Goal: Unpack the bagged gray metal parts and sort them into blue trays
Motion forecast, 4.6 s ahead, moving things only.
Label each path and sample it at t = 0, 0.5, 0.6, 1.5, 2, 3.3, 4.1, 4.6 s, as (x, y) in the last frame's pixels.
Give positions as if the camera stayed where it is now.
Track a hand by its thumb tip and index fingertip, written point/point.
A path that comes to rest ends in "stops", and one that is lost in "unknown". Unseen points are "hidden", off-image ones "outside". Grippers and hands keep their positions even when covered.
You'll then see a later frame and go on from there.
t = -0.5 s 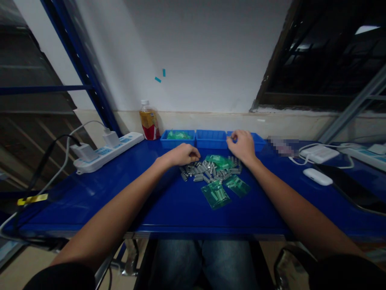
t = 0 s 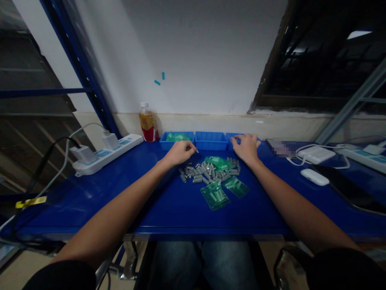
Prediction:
small gray metal part: (197, 151) (204, 148) (205, 147) hidden hidden hidden hidden hidden
left hand: (193, 150)/(196, 152) (201, 145)/(201, 149) (203, 146)/(206, 145) (194, 164)/(196, 162) (187, 160)/(190, 160) (194, 153)/(197, 154) (197, 166)/(201, 166) (200, 152)/(200, 156)
right hand: (232, 139)/(234, 139) (206, 150)/(205, 151) (207, 149)/(209, 154) (226, 139)/(226, 141) (232, 139)/(234, 142) (221, 143)/(222, 141) (236, 139)/(238, 142) (205, 153)/(204, 147)

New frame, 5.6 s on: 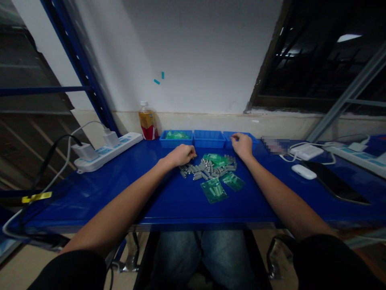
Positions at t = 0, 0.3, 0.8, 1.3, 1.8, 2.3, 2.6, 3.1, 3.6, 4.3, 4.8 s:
left hand: (195, 156)/(194, 158) (199, 145)/(198, 150) (202, 137)/(200, 150) (195, 161)/(199, 163) (193, 153)/(195, 155) (197, 154)/(200, 153) (199, 161)/(200, 159) (204, 150)/(200, 154) (201, 162)/(204, 160) (197, 160)/(199, 159) (201, 148)/(200, 146)
right hand: (233, 139)/(231, 138) (217, 139)/(218, 136) (201, 148)/(202, 147) (230, 137)/(232, 140) (209, 152)/(205, 146) (215, 139)/(217, 141) (230, 136)/(232, 138) (204, 153)/(202, 152) (232, 137)/(233, 140) (224, 141)/(226, 139) (206, 150)/(204, 150)

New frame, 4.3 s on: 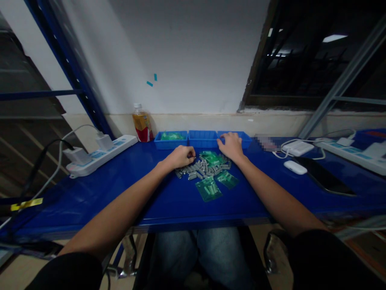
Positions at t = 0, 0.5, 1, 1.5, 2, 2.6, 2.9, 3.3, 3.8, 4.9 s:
green plastic bag of parts: (207, 155) (207, 155) (207, 155) (207, 155) (207, 155) (207, 155) (207, 155) (198, 157) (201, 152) (175, 122)
left hand: (192, 160)/(194, 159) (195, 148)/(195, 146) (199, 157)/(200, 157) (199, 157)/(199, 155) (200, 148)/(198, 154) (199, 152)/(203, 151) (194, 150)/(199, 148) (195, 133)/(201, 138) (196, 134)/(201, 137) (173, 126)/(175, 121)
right hand: (218, 140)/(220, 138) (200, 150)/(198, 150) (225, 136)/(227, 139) (208, 147)/(208, 148) (200, 152)/(199, 151) (221, 137)/(224, 136) (208, 153)/(208, 153) (197, 145)/(191, 143) (199, 141)/(198, 139) (211, 139)/(205, 140)

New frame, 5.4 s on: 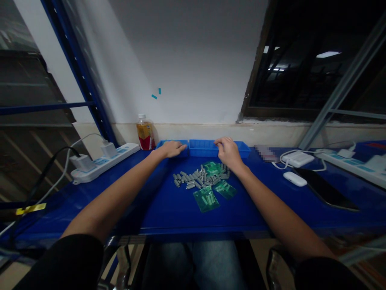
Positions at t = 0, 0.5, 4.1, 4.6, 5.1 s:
green plastic bag of parts: (213, 168) (213, 168) (213, 168) (209, 169) (203, 151)
right hand: (220, 145)/(214, 146) (210, 165)/(214, 157) (211, 175)/(206, 167) (209, 173)/(205, 160) (207, 154)/(205, 153)

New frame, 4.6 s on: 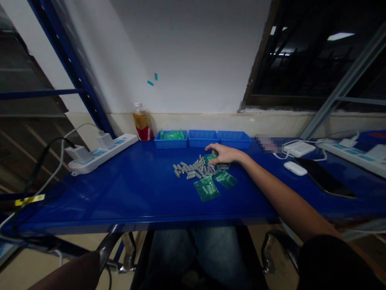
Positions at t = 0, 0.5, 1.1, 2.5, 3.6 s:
green plastic bag of parts: (211, 159) (205, 141) (196, 150) hidden hidden
green plastic bag of parts: (207, 188) (207, 188) (207, 188) (207, 188) (194, 145)
right hand: (210, 163)/(206, 150) (209, 144)/(206, 143) (200, 145)/(200, 151) (205, 175)/(199, 165) (196, 156)/(199, 151)

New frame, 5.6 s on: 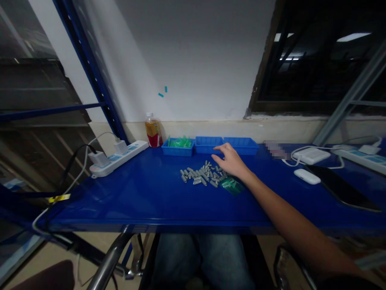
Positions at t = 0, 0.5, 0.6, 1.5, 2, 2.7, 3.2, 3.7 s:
green plastic bag of parts: (232, 186) (232, 186) (232, 186) (217, 164) (210, 152) (207, 153) (213, 150) (206, 152)
right hand: (213, 155)/(213, 150) (216, 155)/(215, 151) (216, 155)/(216, 151) (225, 143)/(225, 146) (213, 146)/(208, 155) (213, 159)/(206, 152) (214, 151)/(211, 148) (212, 153)/(215, 145)

